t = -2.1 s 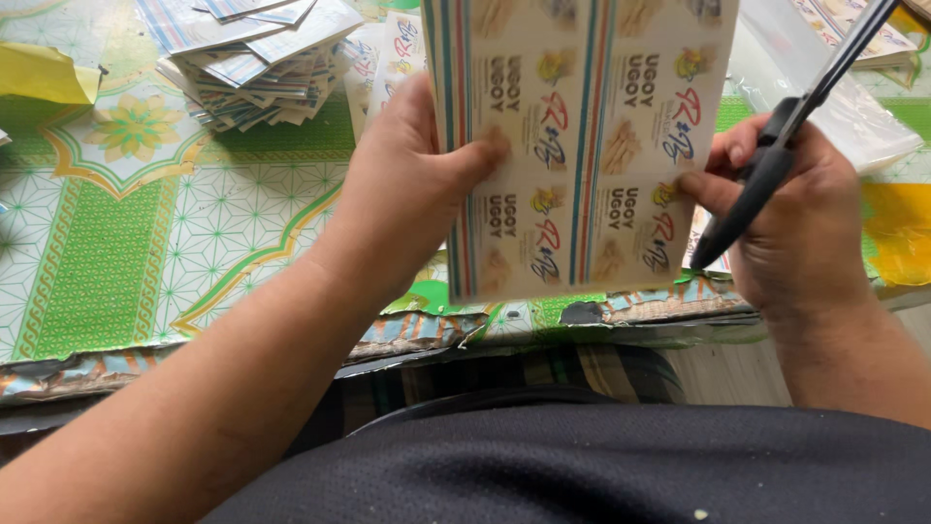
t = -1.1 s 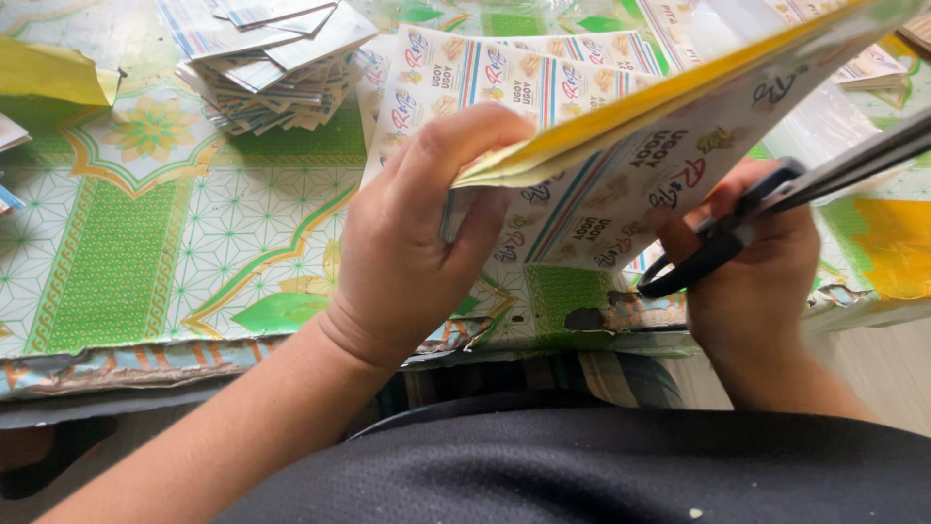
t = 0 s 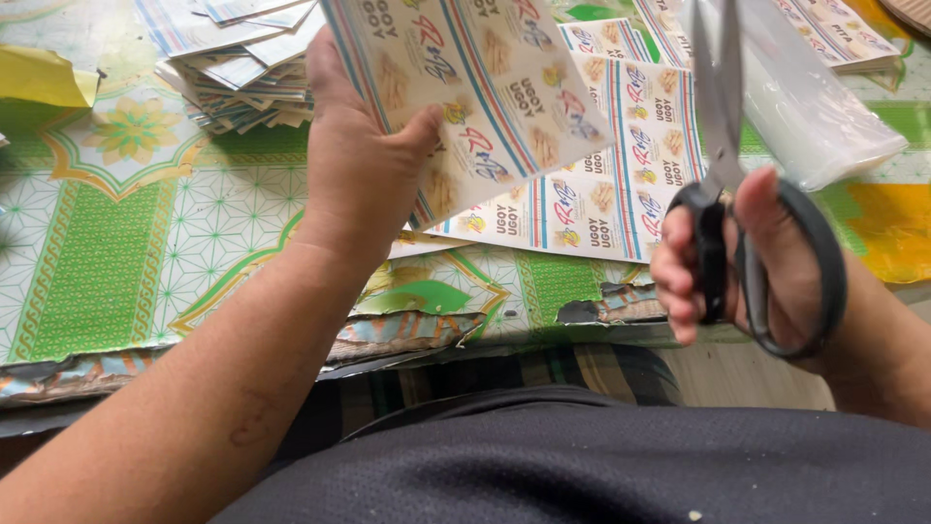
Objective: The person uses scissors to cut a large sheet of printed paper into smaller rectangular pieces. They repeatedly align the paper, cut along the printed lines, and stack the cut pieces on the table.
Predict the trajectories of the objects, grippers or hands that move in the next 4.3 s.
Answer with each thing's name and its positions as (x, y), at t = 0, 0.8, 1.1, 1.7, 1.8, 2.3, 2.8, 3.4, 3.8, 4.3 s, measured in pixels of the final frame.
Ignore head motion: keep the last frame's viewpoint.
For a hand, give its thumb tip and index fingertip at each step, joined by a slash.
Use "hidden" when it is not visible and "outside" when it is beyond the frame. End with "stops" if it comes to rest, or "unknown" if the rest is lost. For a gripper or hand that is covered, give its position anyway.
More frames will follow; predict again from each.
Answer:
black-handled scissors: (724, 189) (814, 132) (782, 133) (707, 284) (700, 279) (671, 269) (670, 269) (653, 268) (657, 256) (671, 275)
UGOY UGOY printed label sheets: (465, 87) (566, 165) (547, 205) (486, 89) (502, 98) (514, 110) (532, 116) (501, 127) (520, 166) (536, 187)
narrow UGOY UGOY label strip: hidden hidden hidden hidden hidden hidden hidden (654, 126) (662, 152) (662, 133)
left hand: (435, 109)/(342, 12) (308, 39)/(440, 94) (449, 218)/(459, 210) (418, 136)/(418, 110) (434, 147)/(434, 119) (454, 157)/(453, 128) (467, 157)/(474, 139) (486, 185)/(493, 171) (499, 219)/(509, 207) (507, 251)/(516, 241)
right hand: (775, 189)/(687, 271) (726, 197)/(718, 169) (720, 175)/(713, 151) (807, 267)/(688, 358) (801, 258)/(677, 353) (743, 244)/(659, 347) (728, 248)/(663, 343) (700, 242)/(638, 332) (707, 229)/(636, 322) (711, 196)/(592, 259)

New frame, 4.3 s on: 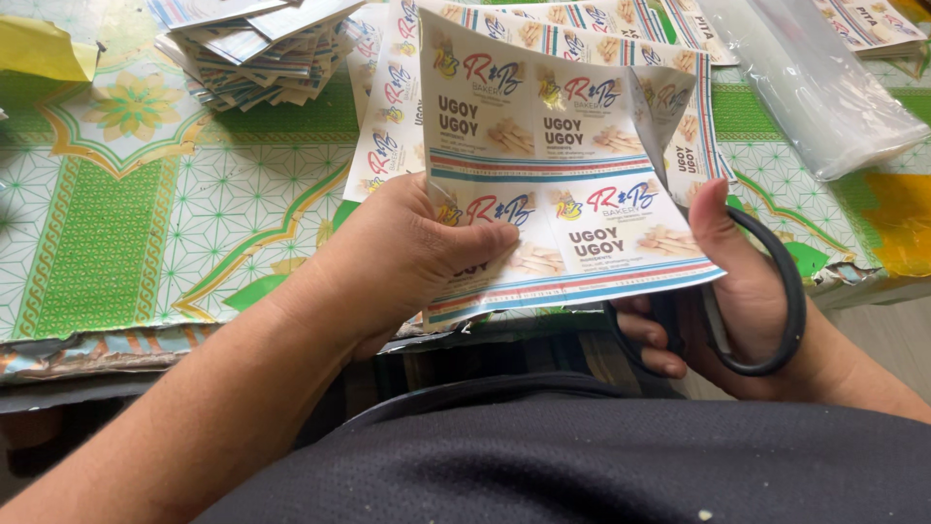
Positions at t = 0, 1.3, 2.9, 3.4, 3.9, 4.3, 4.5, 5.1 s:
black-handled scissors: (684, 262) (636, 225) (655, 150) (675, 165) stops
UGOY UGOY printed label sheets: (545, 167) (474, 177) (533, 206) stops
stack of cut PITA labels: (259, 49) (259, 49) (277, 37) (303, 33) (357, 123) (348, 144) (341, 146) (329, 151)
narrow UGOY UGOY label strip: (672, 116) (615, 135) (584, 72) hidden hidden hidden hidden hidden
left hand: (512, 236)/(521, 226) (449, 225)/(462, 204) outside (303, 34)/(270, 24) (347, 125)/(256, 31) (329, 201)/(285, 22) (324, 208)/(269, 24) (313, 210)/(215, 10)
right hand: (727, 181)/(598, 245) (680, 167)/(557, 253) (666, 194)/(685, 180) outside/(550, 0) (370, 41)/(360, 45) (375, 135)/(341, 96) (371, 150)/(334, 102) (359, 144)/(319, 118)

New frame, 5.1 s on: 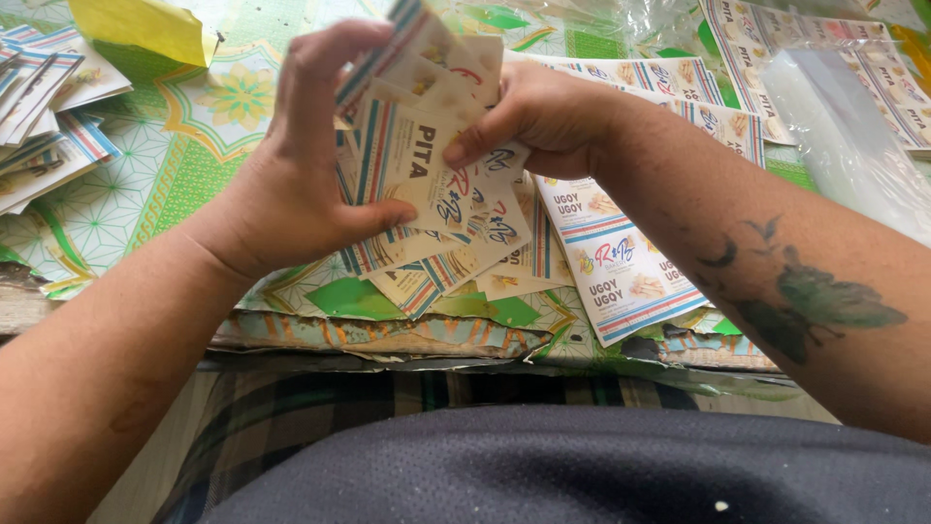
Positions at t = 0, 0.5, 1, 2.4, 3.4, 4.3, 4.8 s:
stack of cut PITA labels: (433, 163) (433, 161) (428, 166) (602, 158) (617, 164) (603, 181) (616, 179)
left hand: (402, 214)/(371, 33) (408, 203)/(352, 77) (405, 214)/(366, 66) (565, 204)/(504, 9) (641, 228)/(597, 94) (535, 140)/(535, 64) (607, 147)/(545, 103)
right hand: (454, 159)/(416, 131) (445, 157)/(424, 126) (445, 164)/(421, 127) (587, 231)/(617, 115) (571, 237)/(644, 100) (579, 255)/(632, 129) (569, 266)/(645, 123)

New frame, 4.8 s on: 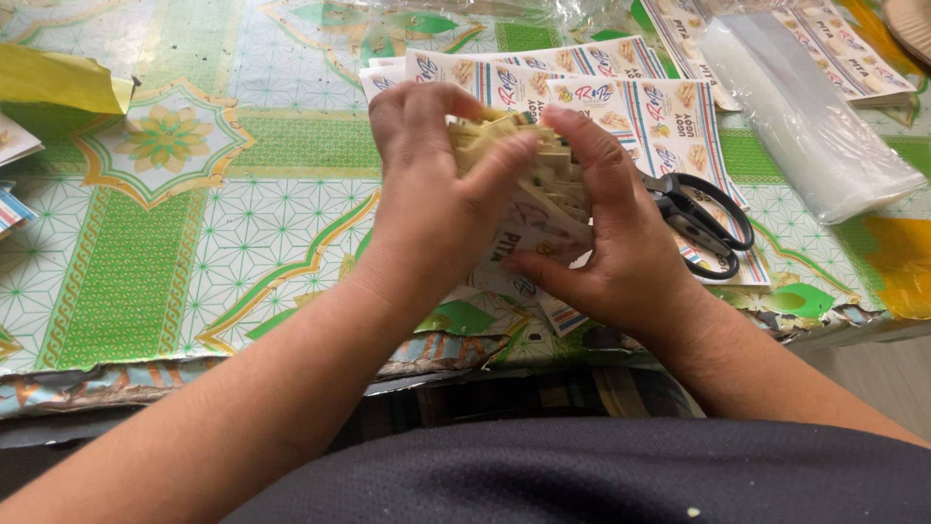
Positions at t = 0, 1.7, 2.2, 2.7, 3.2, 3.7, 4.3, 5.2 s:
UGOY UGOY printed label sheets: (564, 298) (564, 298) (564, 298) (564, 298) (564, 298) (564, 298) (560, 207) (568, 199)
stack of cut PITA labels: (524, 182) (890, 89) (909, 100) (888, 122) stops
left hand: (531, 144)/(469, 104) (528, 254)/(496, 163) (525, 250)/(501, 157) (497, 248)/(475, 156) (498, 244)/(476, 157) (520, 232)/(475, 128) (508, 210)/(477, 100) (531, 187)/(526, 142)
right hand: (513, 266)/(562, 117) (866, 138)/(902, 105) (855, 149)/(881, 120) (861, 141)/(881, 118) (871, 117)/(881, 101) (730, 154)/(738, 130) (637, 222)/(670, 170) (639, 220)/(683, 172)

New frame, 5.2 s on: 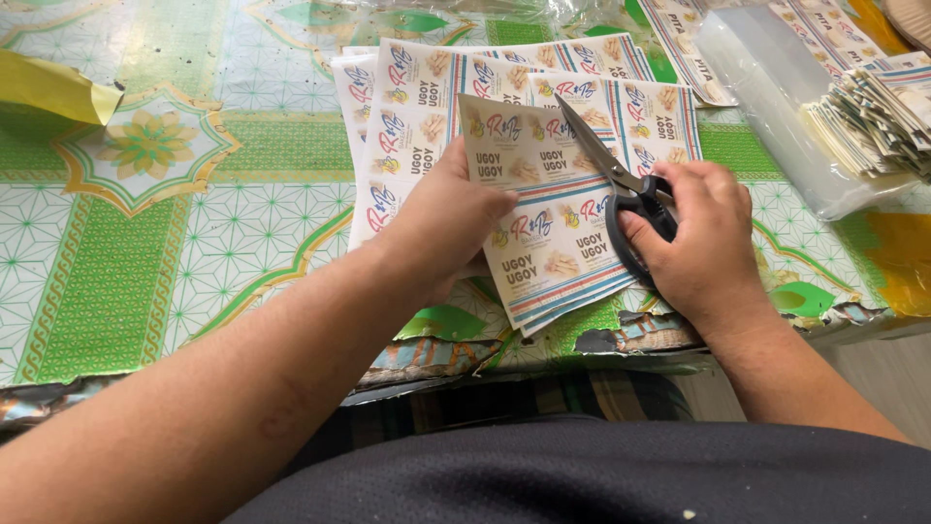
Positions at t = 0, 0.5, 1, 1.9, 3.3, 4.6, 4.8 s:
UGOY UGOY printed label sheets: (545, 207) (456, 159) (552, 187) (536, 186) (496, 115) (470, 140) (470, 140)
left hand: (514, 192)/(509, 147) (395, 139)/(382, 13) (474, 155)/(470, 26) (500, 195)/(489, 158) (457, 192)/(463, 169) (452, 189)/(452, 166) (451, 190)/(451, 165)
right hand: (625, 221)/(667, 171) (636, 221)/(673, 209) (647, 176)/(612, 160) (612, 179)/(635, 105) (611, 214)/(634, 164) (653, 218)/(673, 173) (653, 218)/(673, 173)

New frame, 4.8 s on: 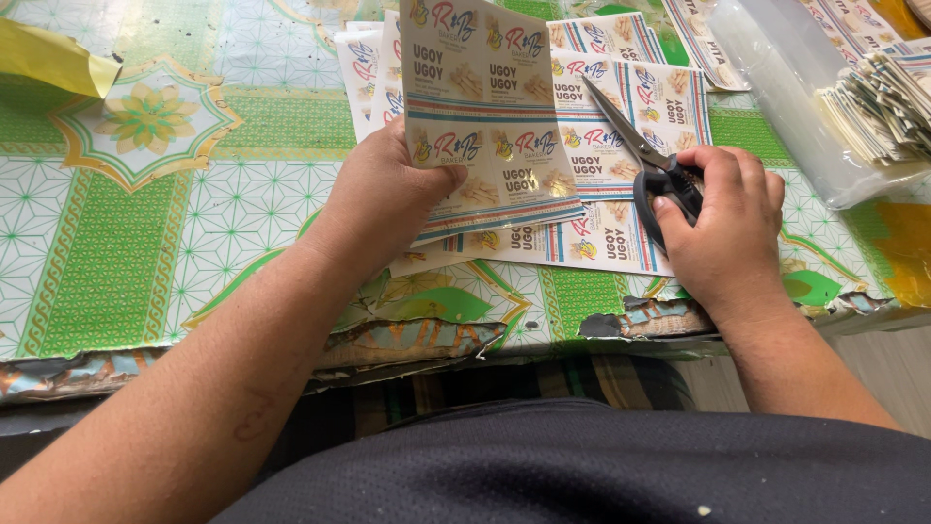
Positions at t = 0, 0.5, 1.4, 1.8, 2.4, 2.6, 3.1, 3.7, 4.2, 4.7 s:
black-handled scissors: (655, 163) (655, 163) (656, 162) (652, 165) (703, 135) (716, 143) (711, 159) (699, 172) (751, 149) (735, 247)
UGOY UGOY printed label sheets: (483, 116) (485, 117) (491, 124) (495, 126) (535, 115) (575, 154) (533, 147) (515, 145) (551, 88) (498, 35)
left hand: (460, 169)/(460, 143) (461, 173)/(461, 145) (466, 176)/(469, 148) (467, 179)/(468, 149) (495, 177)/(502, 160) (520, 205)/(529, 185) (480, 126)/(515, 119) (415, 39)/outside (517, 158)/(520, 142) (483, 84)/(480, 55)
right hand: (664, 205)/(687, 159) (663, 206)/(688, 159) (665, 206)/(697, 160) (661, 212)/(698, 183) (723, 139)/(666, 164) (665, 186)/(628, 171) (643, 224)/(628, 194) (645, 231)/(654, 197) (730, 178)/(694, 180) (888, 242)/(683, 325)

